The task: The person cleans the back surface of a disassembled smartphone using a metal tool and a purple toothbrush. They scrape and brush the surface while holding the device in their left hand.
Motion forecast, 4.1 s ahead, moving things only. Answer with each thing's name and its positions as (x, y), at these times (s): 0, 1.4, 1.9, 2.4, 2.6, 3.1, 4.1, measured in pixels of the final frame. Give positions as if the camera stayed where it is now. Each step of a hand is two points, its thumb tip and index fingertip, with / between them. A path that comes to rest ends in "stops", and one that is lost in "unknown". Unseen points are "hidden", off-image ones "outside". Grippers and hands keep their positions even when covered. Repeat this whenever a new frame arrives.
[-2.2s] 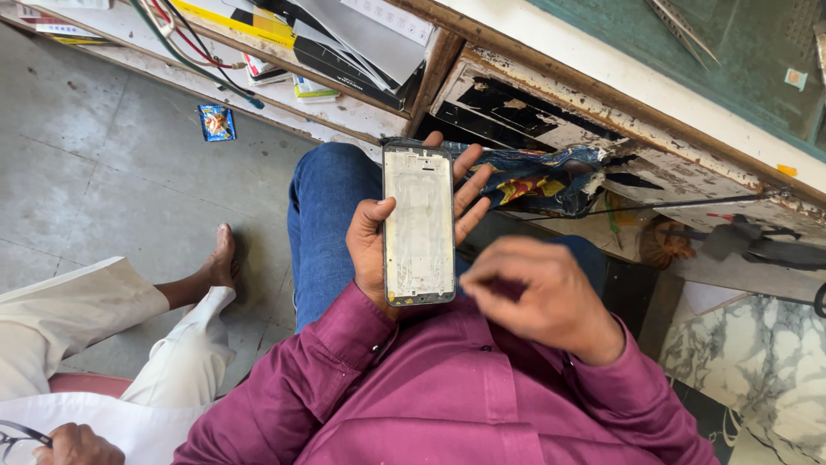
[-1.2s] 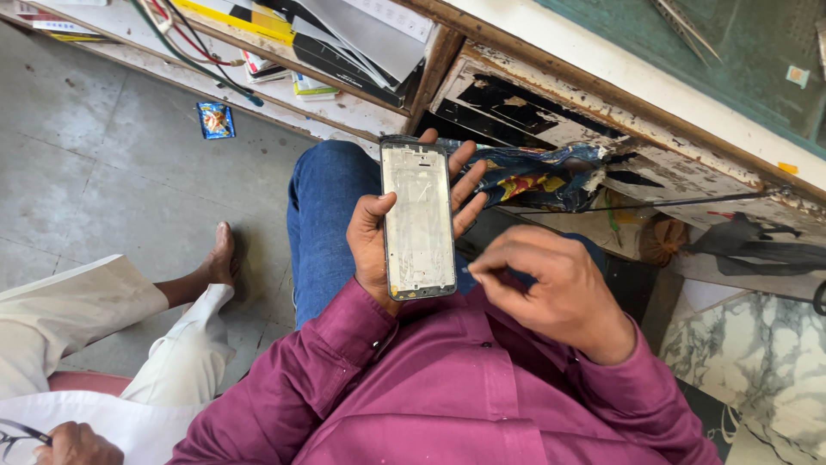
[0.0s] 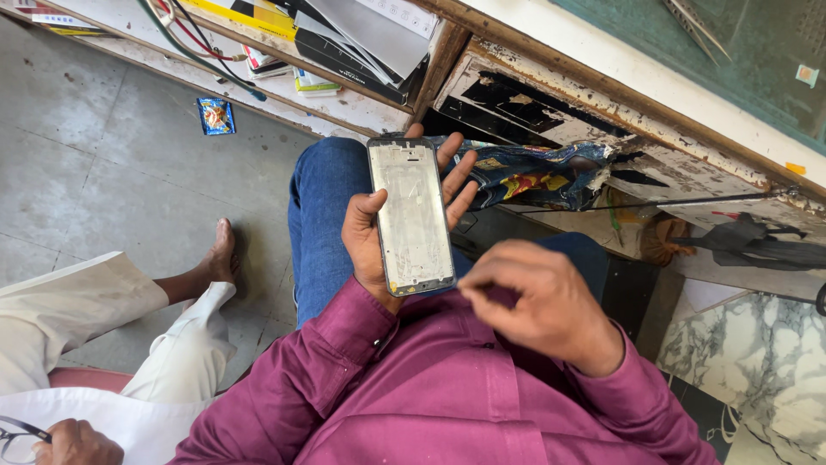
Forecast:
disassembled smartphone frame: (412, 217) (390, 213) (396, 215) (404, 218) (406, 218) (415, 218) (417, 220)
small thin metal scraping tool: (457, 288) (452, 265) (465, 252) (465, 248) (459, 253) (469, 267) (460, 262)
left hand: (378, 195)/(418, 121) (365, 198)/(355, 120) (372, 204)/(364, 119) (380, 199)/(386, 123) (382, 198)/(392, 124) (382, 194)/(407, 127) (388, 194)/(422, 131)
right hand: (471, 296)/(471, 285) (467, 274)/(467, 265) (476, 259)/(476, 248) (477, 255)/(475, 243) (473, 260)/(473, 247) (479, 270)/(477, 258) (475, 263)/(474, 254)

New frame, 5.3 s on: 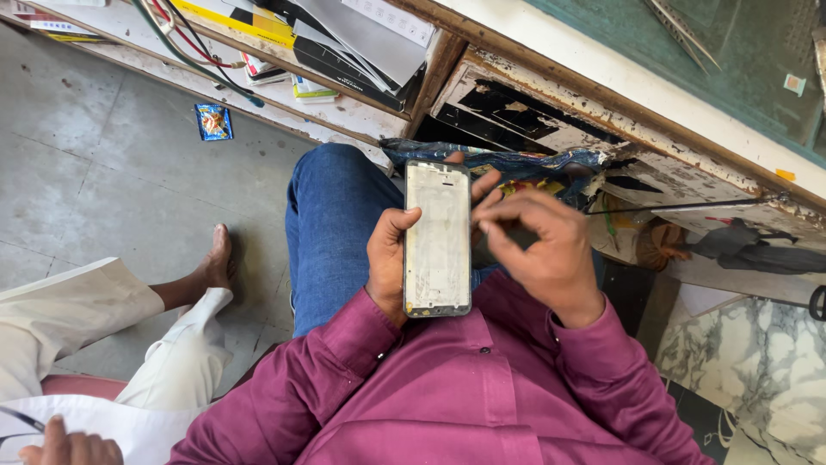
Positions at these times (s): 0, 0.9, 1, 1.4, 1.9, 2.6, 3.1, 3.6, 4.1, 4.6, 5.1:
disassembled smartphone frame: (438, 239) (446, 241) (444, 241) (451, 245) (450, 248) (451, 253) (448, 251) (445, 248) (444, 247) stops
small thin metal scraping tool: (475, 226) (494, 217) (495, 216) (505, 198) (495, 221) (509, 202) (499, 224) (498, 210) (488, 250) (496, 239) (508, 210)
left hand: (413, 211)/(463, 155) (423, 213)/(473, 159) (422, 214)/(473, 159) (432, 219)/(482, 170) (429, 221)/(486, 169) (426, 224)/(492, 172) (423, 221)/(490, 170) (416, 219)/(485, 166) (415, 220)/(484, 164) (412, 219)/(477, 162) (420, 218)/(483, 161)
right hand: (488, 234)/(487, 223) (505, 222)/(503, 210) (507, 219)/(505, 208) (515, 195)/(516, 187) (510, 225)/(508, 212) (522, 198)/(521, 188) (512, 226)/(513, 213) (511, 222)/(509, 210) (500, 246)/(498, 238) (509, 251)/(508, 239) (524, 214)/(520, 203)

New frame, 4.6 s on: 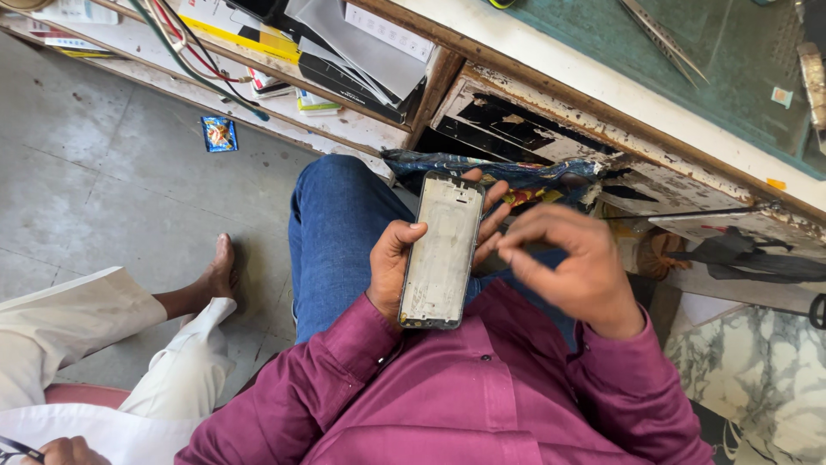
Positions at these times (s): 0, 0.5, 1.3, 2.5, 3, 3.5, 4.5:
small thin metal scraping tool: (496, 248) (508, 219) (522, 212) (490, 219) (483, 220) (477, 236) hidden
left hand: (414, 229)/(477, 172) (422, 228)/(483, 172) (420, 223)/(480, 168) (441, 226)/(481, 181) (436, 219)/(476, 181) (435, 217)/(477, 177) (428, 215)/(471, 172)
right hand: (509, 259)/(508, 248) (523, 223)/(520, 212) (532, 217)/(537, 205) (505, 225)/(501, 212) (491, 236)/(499, 211) (486, 247)/(494, 223) (504, 272)/(490, 226)

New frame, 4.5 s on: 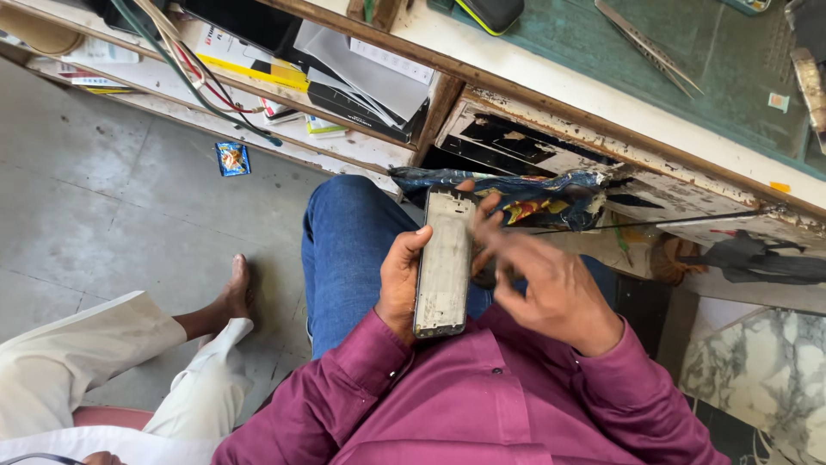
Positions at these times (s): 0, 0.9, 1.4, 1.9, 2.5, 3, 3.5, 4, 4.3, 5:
purple toothbrush: outside outside (808, 78) (692, 171) (541, 291) (544, 221) (539, 226) (540, 227) (517, 223) (460, 302)
left hand: (425, 232)/(465, 188) (414, 226)/(463, 187) (413, 230)/(462, 189) (402, 232)/(447, 173) (401, 235)/(459, 177) (414, 239)/(473, 183) (426, 245)/(479, 187) (428, 241)/(469, 183) (427, 241)/(466, 184) (370, 206)/(458, 180)
right hand: (502, 283)/(485, 239) (729, 67)/(726, 52) (816, 75)/outside (701, 191)/(698, 164) (540, 286)/(538, 270) (545, 242)/(548, 231) (552, 232)/(559, 224) (543, 231)/(548, 221) (525, 232)/(542, 229) (475, 293)/(474, 278)

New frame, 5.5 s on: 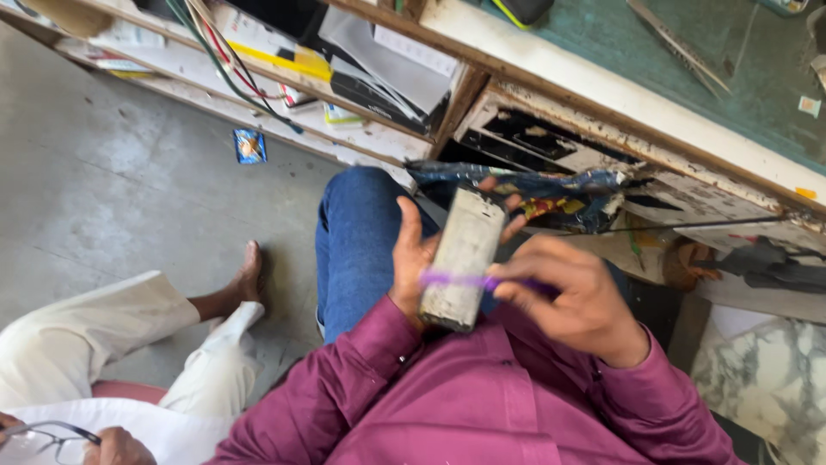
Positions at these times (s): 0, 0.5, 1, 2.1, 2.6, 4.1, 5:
disassembled smartphone frame: (462, 258) (461, 253) (449, 241) (447, 240) (451, 241) (467, 255) (471, 264)
purple toothbrush: (485, 282) (468, 302) (471, 341) (548, 286) (508, 310) (550, 279) (593, 220)
left hand: (396, 197)/(492, 182) (408, 191)/(492, 174) (416, 188)/(462, 155) (411, 190)/(453, 156) (417, 190)/(466, 155) (440, 198)/(490, 169) (451, 204)/(503, 176)
right hand: (501, 294)/(498, 275) (493, 307)/(489, 290) (496, 335)/(489, 317) (559, 303)/(563, 283) (523, 325)/(521, 305) (550, 282)/(559, 264) (566, 235)/(582, 223)

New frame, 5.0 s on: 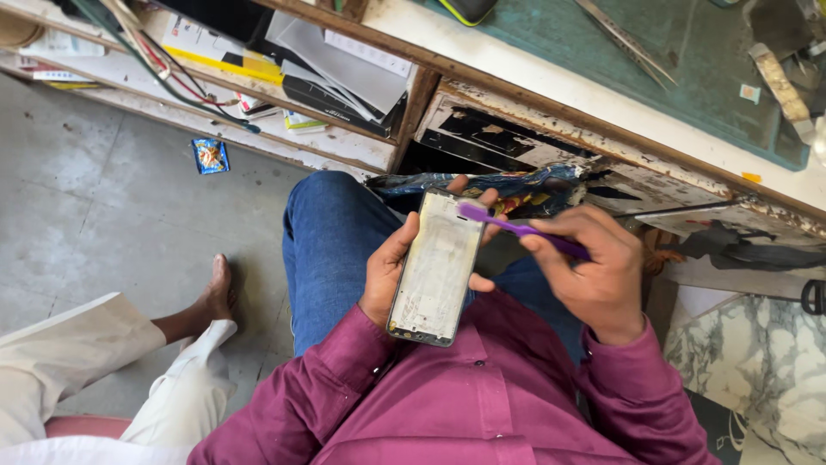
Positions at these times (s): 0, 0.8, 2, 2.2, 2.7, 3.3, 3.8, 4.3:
disassembled smartphone frame: (436, 267) (436, 263) (439, 270) (438, 278) (440, 284) (445, 290) (451, 281) (451, 281)
purple toothbrush: (523, 230) (820, 53) outside outside outside hidden hidden hidden
left hand: (411, 209)/(463, 177) (410, 210)/(460, 175) (413, 219)/(465, 184) (418, 224)/(468, 189) (423, 230)/(469, 198) (433, 232)/(482, 203) (438, 226)/(482, 206) (437, 225)/(479, 209)
right hand: (528, 233)/(542, 219) (757, 148)/(762, 148) (676, 58)/(685, 55) (674, 60)/(682, 55) (669, 65)/(680, 62) (662, 71)/(671, 69) (654, 58)/(672, 40) (640, 84)/(643, 67)

